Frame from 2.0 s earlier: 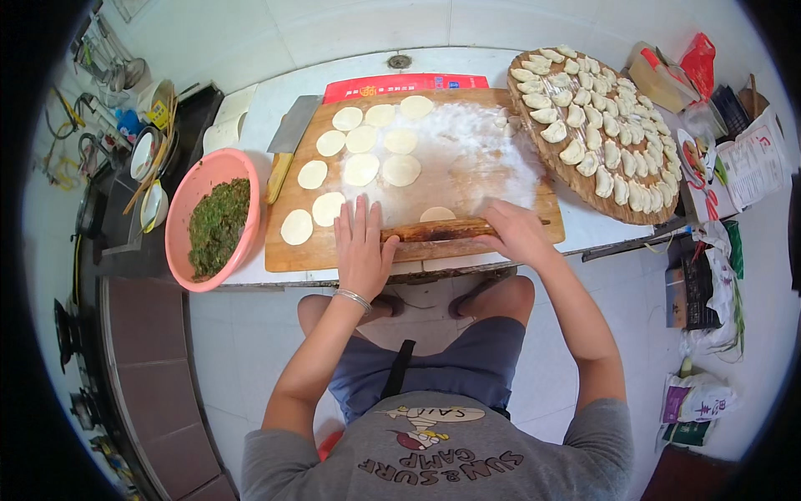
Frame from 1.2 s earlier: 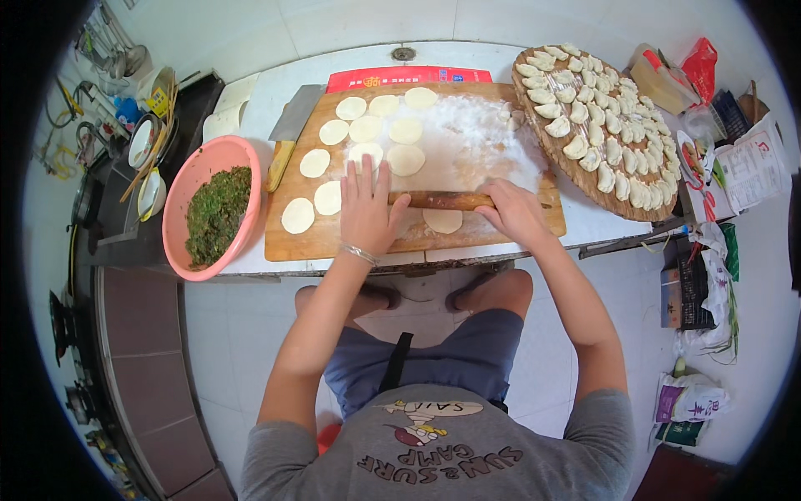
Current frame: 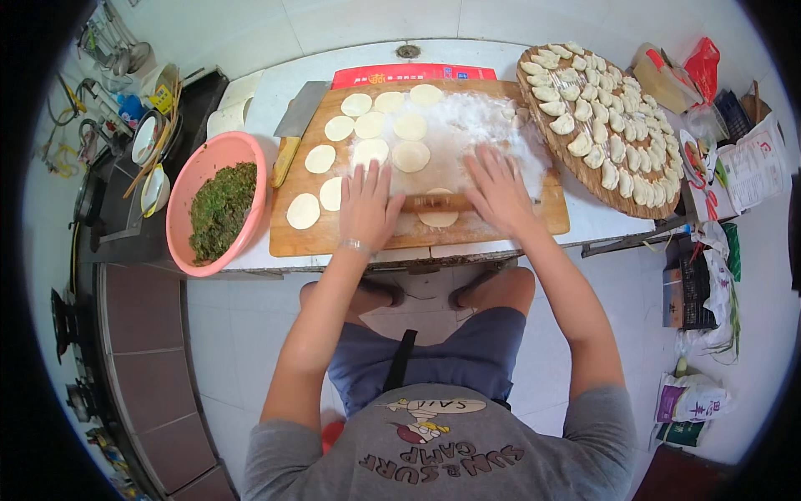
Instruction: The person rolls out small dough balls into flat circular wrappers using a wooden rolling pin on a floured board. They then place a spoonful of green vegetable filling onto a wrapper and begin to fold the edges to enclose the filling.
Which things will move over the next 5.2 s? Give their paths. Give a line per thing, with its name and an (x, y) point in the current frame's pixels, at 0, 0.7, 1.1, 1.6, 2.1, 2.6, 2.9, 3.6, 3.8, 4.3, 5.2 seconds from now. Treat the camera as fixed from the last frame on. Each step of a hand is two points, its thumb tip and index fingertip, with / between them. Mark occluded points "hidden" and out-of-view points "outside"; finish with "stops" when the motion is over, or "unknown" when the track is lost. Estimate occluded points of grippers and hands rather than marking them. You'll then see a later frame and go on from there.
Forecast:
wooden rolling pin: (438, 203) (440, 211) (444, 195) (475, 153) (444, 205) (446, 203) (471, 154) (440, 192) (439, 212) (446, 172) (441, 199)
left hand: (399, 198)/(385, 166) (399, 218)/(386, 182) (438, 225)/(441, 211) (465, 237)/(451, 191) (405, 217)/(394, 179) (415, 219)/(397, 177) (448, 202)/(424, 176) (397, 190)/(378, 161) (403, 227)/(389, 191) (431, 196)/(405, 166) (404, 199)/(384, 168)
right hand: (468, 192)/(469, 158) (473, 224)/(471, 194) (475, 210)/(479, 192) (511, 184)/(518, 172) (476, 208)/(478, 187) (481, 217)/(481, 186) (505, 189)/(513, 177) (460, 184)/(463, 155) (470, 213)/(466, 176) (484, 197)/(490, 179) (471, 187)/(467, 153)

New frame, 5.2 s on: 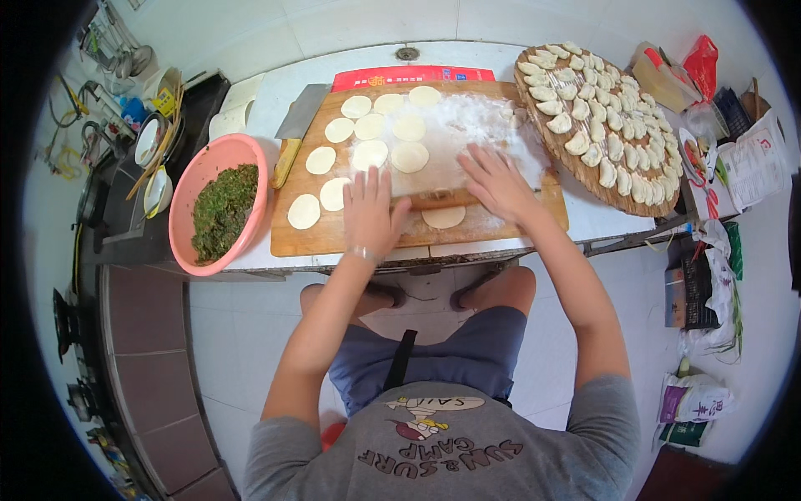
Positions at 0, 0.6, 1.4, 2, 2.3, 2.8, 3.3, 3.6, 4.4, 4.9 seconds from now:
wooden rolling pin: (441, 199) (464, 160) (438, 208) (505, 121) (499, 126) (499, 131) (498, 131) (490, 134) (479, 138) (478, 139)
round dough wrapper: (443, 214) (450, 204) (437, 208) (451, 196) (453, 160) (456, 104) stops
dough piece / round wrapper: hidden hidden hidden hidden hidden hidden hidden (461, 173) (426, 212) (422, 212)
left hand: (404, 200)/(384, 169) (456, 213)/(438, 185) (406, 227)/(389, 191) (464, 242)/(457, 197) (468, 184)/(464, 148) (500, 133)/(506, 116) (506, 147)/(505, 129) (454, 185)/(453, 172) (426, 222)/(427, 206) (427, 223)/(422, 206)
right hand: (470, 187)/(466, 154) (504, 189)/(512, 176) (473, 212)/(469, 186) (526, 173)/(539, 163) (522, 176)/(538, 166) (523, 181)/(541, 168) (523, 180)/(540, 168) (518, 179)/(536, 166) (512, 180)/(528, 166) (512, 180)/(528, 167)

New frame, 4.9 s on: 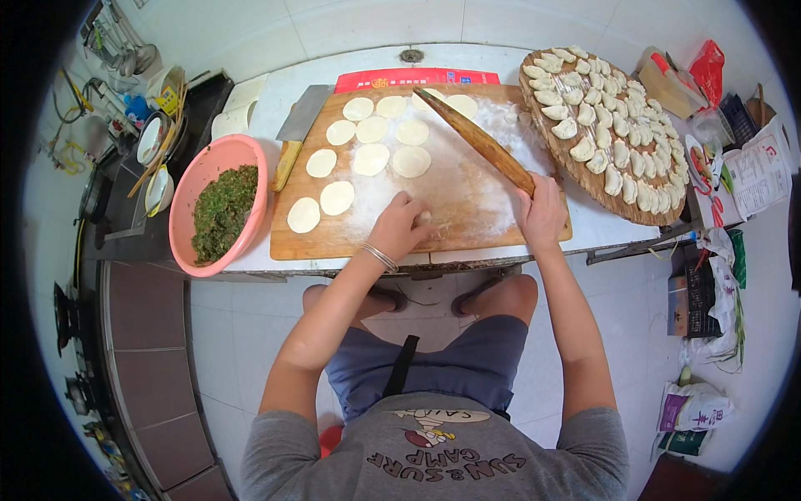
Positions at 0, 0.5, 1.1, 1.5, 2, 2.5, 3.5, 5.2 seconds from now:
wooden rolling pin: (482, 144) (481, 146) (433, 218) (430, 236) (431, 232) (445, 180) (435, 203) (471, 169)
dough piece / round wrapper: (423, 218) (422, 225) (421, 238) (421, 238) (421, 238) (432, 222) (437, 224) (437, 217)
left hand: (429, 228)/(424, 211) (465, 205)/(446, 164) (383, 220)/(360, 181) (399, 253)/(379, 211) (401, 254)/(381, 214) (439, 236)/(427, 213) (398, 198)/(376, 167) (433, 210)/(420, 203)
right hand: (516, 186)/(532, 173) (515, 188)/(531, 175) (472, 227)/(474, 204) (467, 241)/(459, 204) (467, 240)/(461, 203) (485, 206)/(492, 192) (465, 195)/(459, 160) (513, 202)/(522, 188)

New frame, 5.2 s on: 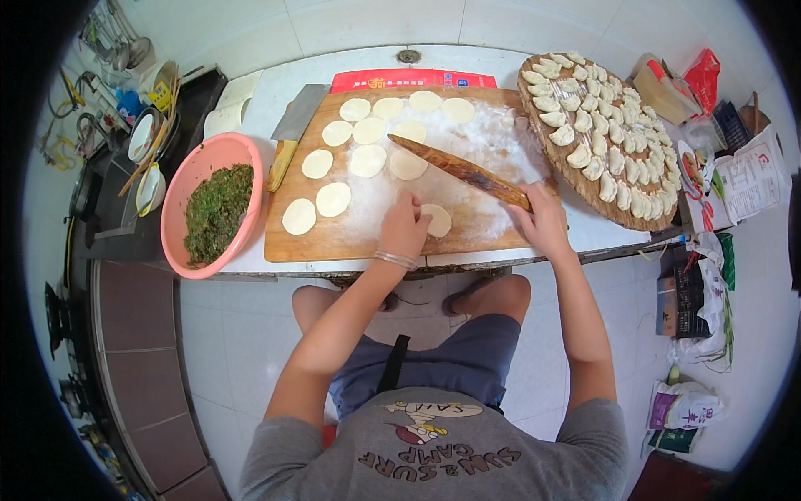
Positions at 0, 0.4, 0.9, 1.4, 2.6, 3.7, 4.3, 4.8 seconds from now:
wooden rolling pin: (468, 173) (435, 235) (429, 228) (434, 223) (454, 179) (439, 193) (444, 233) (436, 231)
left hand: (430, 213)/(417, 206) (393, 235)/(377, 205) (390, 222)/(381, 191) (409, 235)/(401, 199) (438, 241)/(433, 213) (428, 231)/(398, 213) (397, 242)/(391, 208) (393, 236)/(379, 199)
right hand: (510, 207)/(518, 192) (472, 239)/(475, 216) (463, 218)/(462, 180) (470, 238)/(469, 211) (498, 212)/(504, 195) (481, 224)/(487, 206) (481, 241)/(483, 219) (470, 239)/(467, 210)

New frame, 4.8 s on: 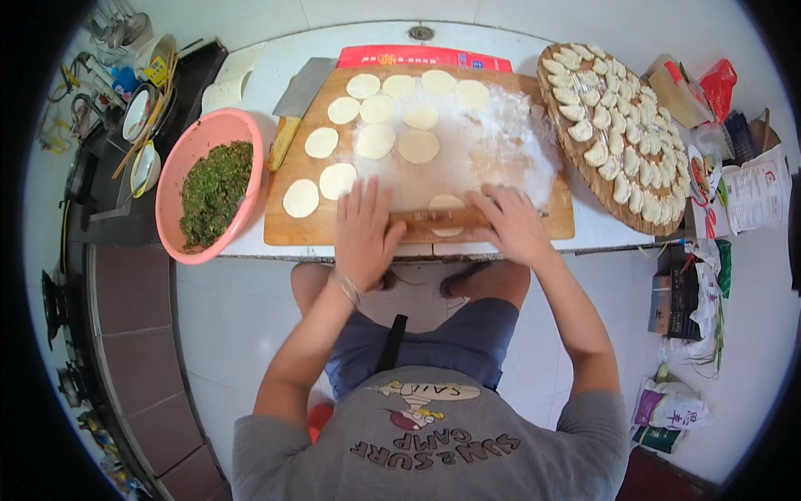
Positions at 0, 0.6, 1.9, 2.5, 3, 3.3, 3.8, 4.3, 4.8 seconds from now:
wooden rolling pin: (443, 218) (472, 161) (444, 211) (457, 201) (433, 218) (440, 190) (466, 166) (472, 164) (448, 220)
left hand: (398, 222)/(385, 182) (447, 228)/(454, 199) (401, 227)/(379, 190) (408, 242)/(405, 202) (398, 230)/(382, 187) (413, 214)/(386, 170) (445, 230)/(455, 203) (433, 204)/(424, 198) (397, 217)/(383, 187)
right hand: (477, 227)/(476, 198) (514, 200)/(523, 183) (494, 225)/(497, 203) (510, 222)/(514, 202) (480, 215)/(478, 184) (491, 213)/(495, 193) (518, 202)/(525, 190) (524, 204)/(531, 191) (495, 232)/(500, 216)

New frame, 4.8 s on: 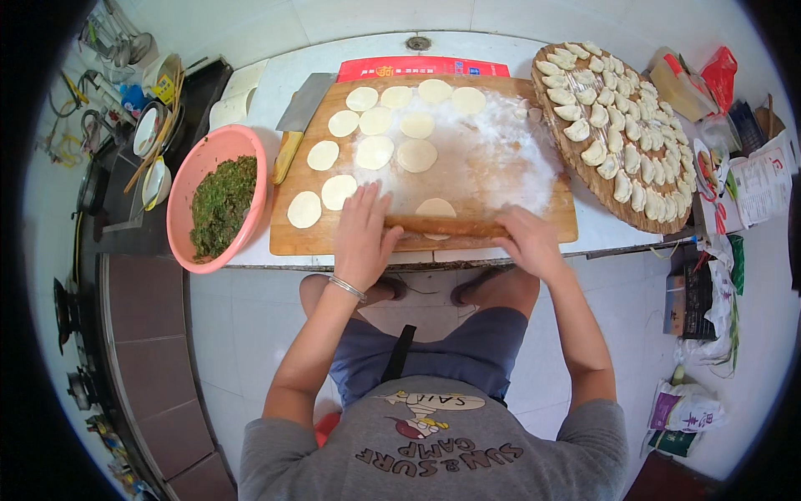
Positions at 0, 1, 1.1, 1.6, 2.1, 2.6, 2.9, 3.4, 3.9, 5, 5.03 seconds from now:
wooden rolling pin: (448, 227) (443, 237) (439, 217) (487, 155) (504, 154) (518, 165) (553, 164) (569, 161) (503, 143) (469, 138) (469, 137)
dough piece / round wrapper: (436, 215) (436, 215) (436, 215) (435, 218) (438, 220) (454, 206) (451, 182) (447, 143) stops
small dough ball: (534, 114) (534, 114) (534, 114) (534, 114) (534, 114) (534, 114) (534, 114) (486, 157) (420, 218) hidden hidden
left hand: (398, 225)/(383, 196) (401, 270)/(384, 221) (413, 272)/(398, 219) (465, 268)/(460, 220) (439, 215)/(439, 187) (446, 195)/(436, 190) (475, 129)/(467, 113) (512, 130)/(507, 119) (423, 222)/(417, 211) (440, 231)/(434, 218) (441, 231)/(435, 218)
right hand: (496, 237)/(500, 221) (491, 245)/(484, 216) (496, 236)/(495, 211) (524, 211)/(535, 196) (536, 216)/(548, 200) (543, 233)/(553, 217) (559, 237)/(570, 224) (572, 238)/(580, 225) (533, 220)/(539, 205) (512, 198)/(518, 182) (512, 197)/(518, 181)

